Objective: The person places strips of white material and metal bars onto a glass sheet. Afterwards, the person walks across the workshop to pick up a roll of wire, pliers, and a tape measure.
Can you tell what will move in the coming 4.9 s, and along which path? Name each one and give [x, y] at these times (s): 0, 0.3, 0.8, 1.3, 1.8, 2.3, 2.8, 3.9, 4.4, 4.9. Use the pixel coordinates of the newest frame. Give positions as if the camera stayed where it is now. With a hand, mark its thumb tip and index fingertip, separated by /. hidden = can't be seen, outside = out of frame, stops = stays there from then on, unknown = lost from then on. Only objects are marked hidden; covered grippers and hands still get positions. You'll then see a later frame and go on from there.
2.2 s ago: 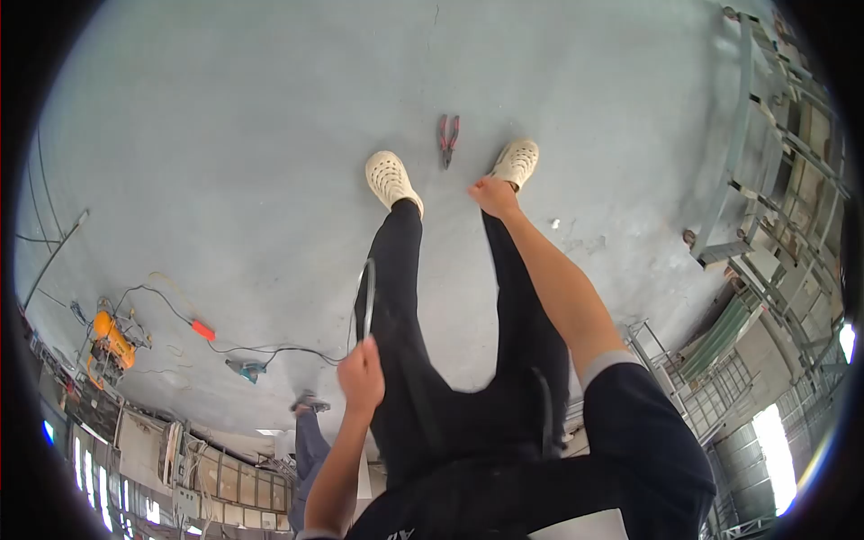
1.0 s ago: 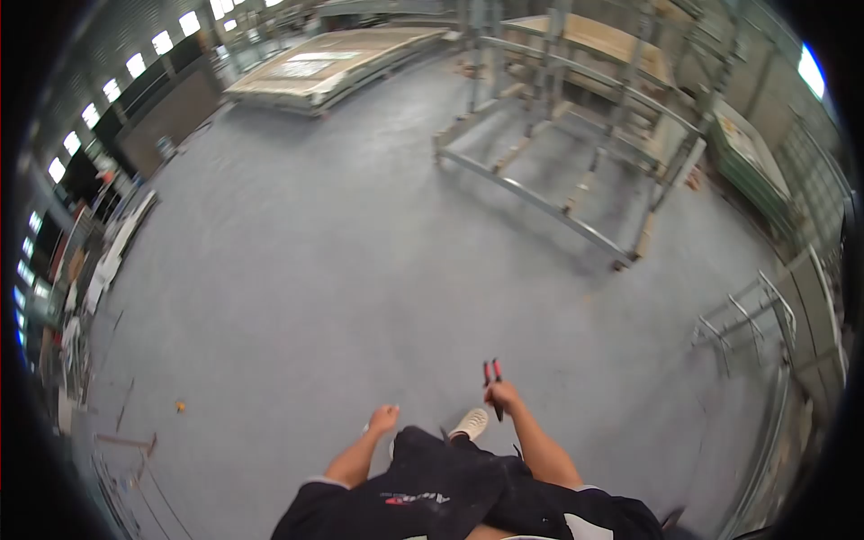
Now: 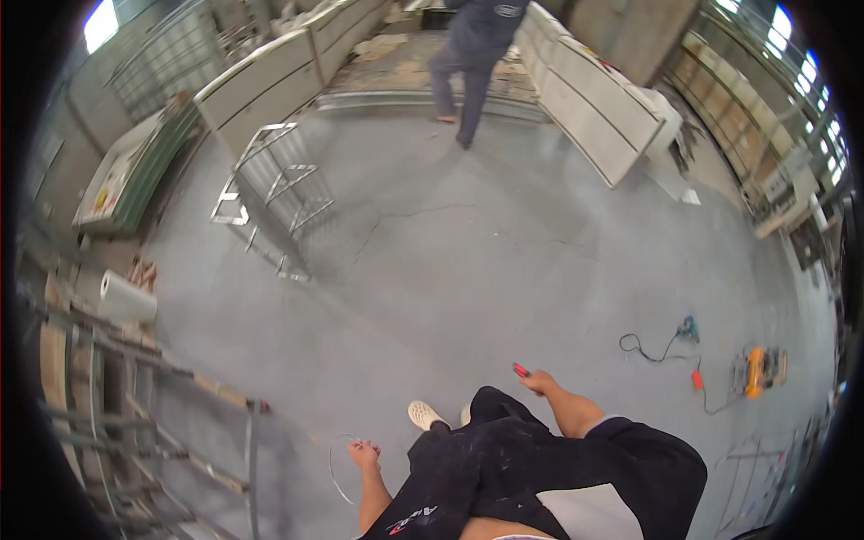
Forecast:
red and black pliers: [531, 378] [545, 379] [581, 287] [627, 297] [660, 288] [727, 298] [718, 332] [716, 511] outside hidden
coil of thin silver wire: [347, 468] [363, 379] [491, 211] [621, 183] [694, 197] [714, 229] [752, 288] [763, 477] hidden hidden
left hand: [365, 441]/[358, 440] [370, 341]/[367, 337] [495, 205]/[496, 208] [621, 174]/[622, 177] [697, 194]/[698, 197] [714, 233]/[715, 232] [752, 289]/[750, 291] [767, 474]/[764, 477] unknown
right hand: [518, 381]/[530, 389] [536, 370]/[540, 381] [579, 278]/[571, 290] [630, 284]/[621, 289] [662, 282]/[657, 283] [730, 293]/[724, 295] [716, 335]/[714, 331] [713, 513]/[714, 509] outside unknown

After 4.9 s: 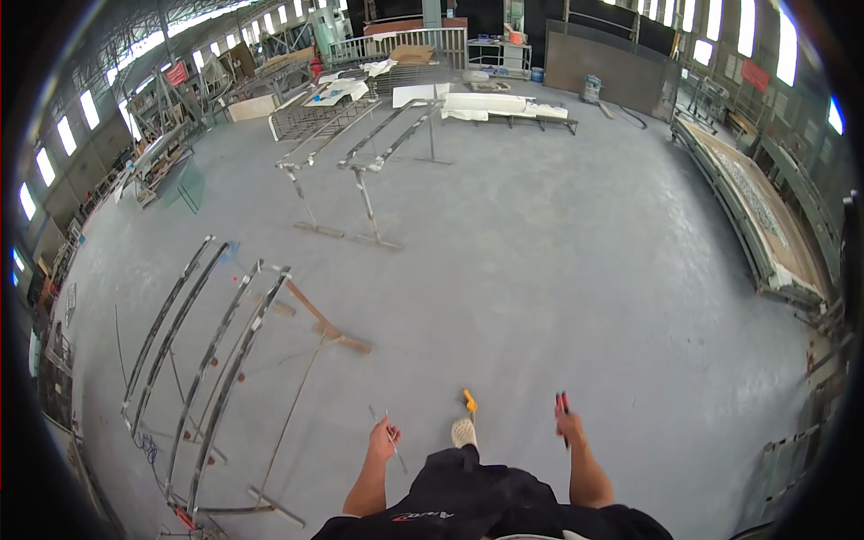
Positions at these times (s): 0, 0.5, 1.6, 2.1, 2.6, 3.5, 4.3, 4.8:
red and black pliers: [564, 418] hidden hidden [519, 97] [499, 94] [389, 57] [329, 79] [309, 103]
coil of thin silver wire: [390, 439] [428, 275] [483, 106] [479, 70] [448, 55] [386, 62] [330, 79] [306, 104]
left hand: [383, 418]/[386, 426] [434, 269]/[427, 276] [486, 103]/[483, 108] [475, 70]/[473, 71] [443, 56]/[442, 57] [384, 62]/[383, 62] [327, 78]/[328, 80] [310, 102]/[312, 104]
right hand: [558, 410]/[557, 424] [563, 366]/[559, 376] [544, 168]/[547, 173] [515, 95]/[518, 100] [495, 94]/[497, 95] [389, 57]/[389, 58] [341, 78]/[341, 80] [322, 92]/[325, 92]

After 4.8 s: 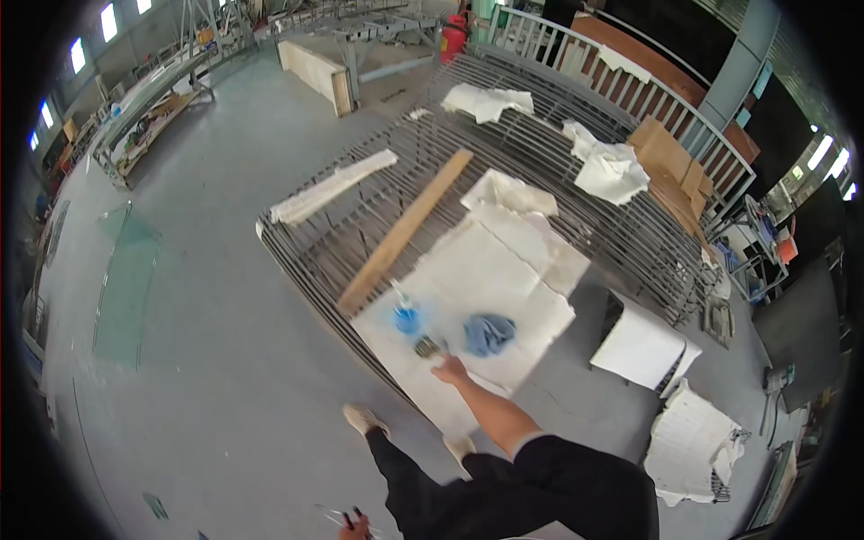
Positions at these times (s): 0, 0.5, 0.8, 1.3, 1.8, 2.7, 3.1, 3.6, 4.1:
red and black pliers: [358, 526] [292, 465] [253, 416] [318, 469] [481, 506] [671, 481] [686, 520] outside hidden
coil of thin silver wire: [343, 521] [284, 454] [251, 403] hidden hidden [679, 475] [686, 523] outside hidden
black and yellow tape measure: [427, 347] [423, 364] [421, 375] [459, 508] outside hidden hidden hidden hidden

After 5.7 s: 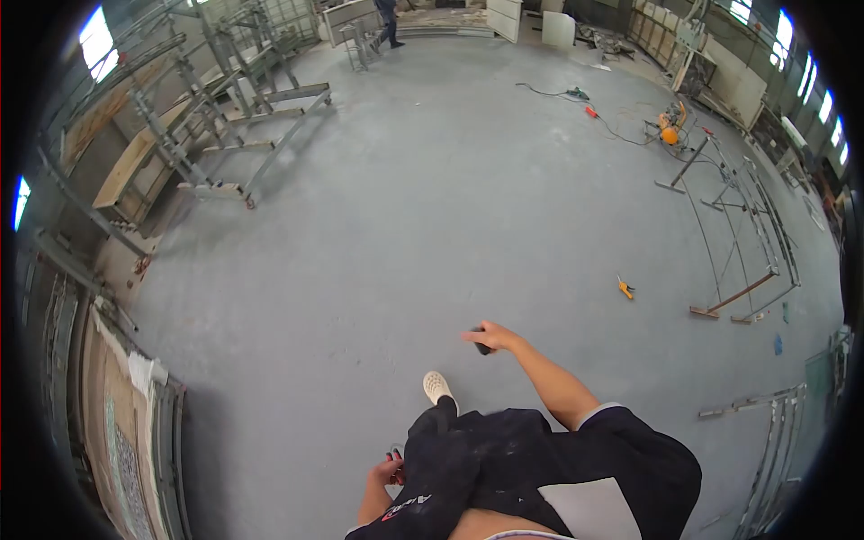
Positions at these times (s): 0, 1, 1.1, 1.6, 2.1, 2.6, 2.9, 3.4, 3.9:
red and black pliers: [397, 468] [366, 133] [365, 118] [373, 78] [379, 55] [383, 41] [393, 31] [400, 28] [396, 15]
coil of thin silver wire: [397, 455] hidden hidden hidden hidden hidden [396, 31] [398, 22] [399, 15]
black and yellow tape measure: [482, 342] [432, 105] [434, 99] [443, 90] [439, 32] [433, 37] [439, 30] [435, 7] [435, 12]
left hand: [405, 459]/[407, 467] [396, 126]/[392, 131] [395, 113]/[392, 117] [401, 73]/[398, 75] [400, 52]/[397, 53] [387, 41]/[385, 42] [396, 31]/[395, 32] [403, 28]/[403, 28] [399, 15]/[398, 15]
right hand: [466, 340]/[480, 342] [423, 97]/[431, 108] [426, 92]/[432, 101] [444, 86]/[444, 91] [438, 29]/[438, 34] [436, 36]/[433, 39] [441, 28]/[439, 32] [436, 6]/[436, 7] [437, 11]/[435, 13]

